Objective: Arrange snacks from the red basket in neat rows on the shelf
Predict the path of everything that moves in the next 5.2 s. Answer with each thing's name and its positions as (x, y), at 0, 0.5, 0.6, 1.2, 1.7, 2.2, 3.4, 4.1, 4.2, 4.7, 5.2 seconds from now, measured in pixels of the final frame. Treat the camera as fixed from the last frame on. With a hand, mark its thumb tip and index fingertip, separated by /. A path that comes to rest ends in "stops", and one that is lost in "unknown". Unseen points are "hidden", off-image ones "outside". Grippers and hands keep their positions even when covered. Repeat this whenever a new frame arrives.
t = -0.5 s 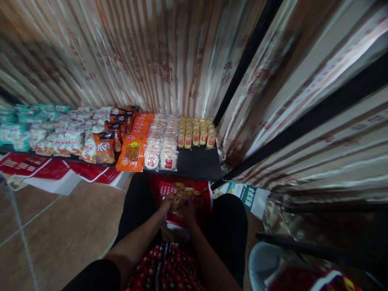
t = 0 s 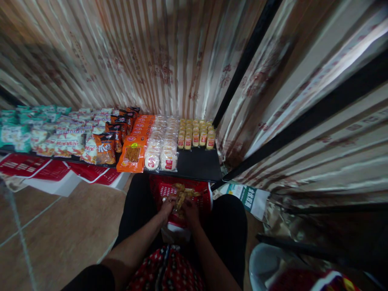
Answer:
small yellow snack packet with red label: (181, 200) (183, 198) (183, 197) (185, 196) (186, 197) (187, 193) (194, 179) (198, 168) (197, 167) (198, 158) (199, 152)
right hand: (181, 200)/(182, 199) (183, 200)/(184, 199) (183, 200)/(185, 199) (187, 198)/(188, 197) (190, 200)/(189, 196) (189, 200)/(189, 196) (197, 187)/(196, 180) (200, 177)/(199, 169) (199, 175)/(199, 168) (200, 167)/(200, 161) (201, 162)/(201, 156)

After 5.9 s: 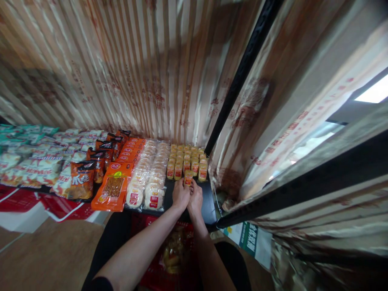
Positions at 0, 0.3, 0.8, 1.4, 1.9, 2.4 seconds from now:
left hand: (186, 185)/(185, 180) (186, 183)/(185, 178) (186, 185)/(188, 180) (186, 184)/(188, 180) (187, 193)/(191, 191) (183, 216)/(189, 217)
right hand: (189, 189)/(192, 179) (189, 186)/(192, 176) (189, 185)/(191, 175) (189, 185)/(189, 175) (191, 193)/(189, 184) (187, 217)/(183, 208)

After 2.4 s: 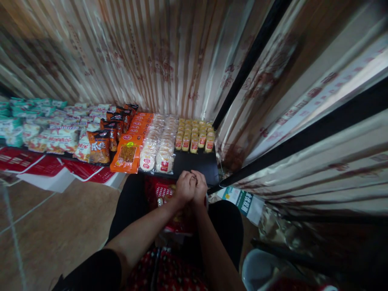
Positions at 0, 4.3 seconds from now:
right hand: (195, 179)/(191, 173) (185, 202)/(182, 204)

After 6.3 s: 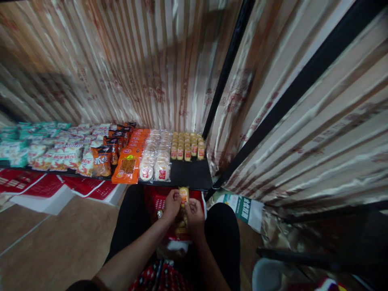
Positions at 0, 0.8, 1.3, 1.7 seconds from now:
small yellow snack packet with red label: (184, 196) (189, 184) (190, 177) (194, 172)
right hand: (186, 202)/(188, 201) (192, 191)/(192, 187) (194, 185)/(194, 180) (195, 180)/(196, 175)

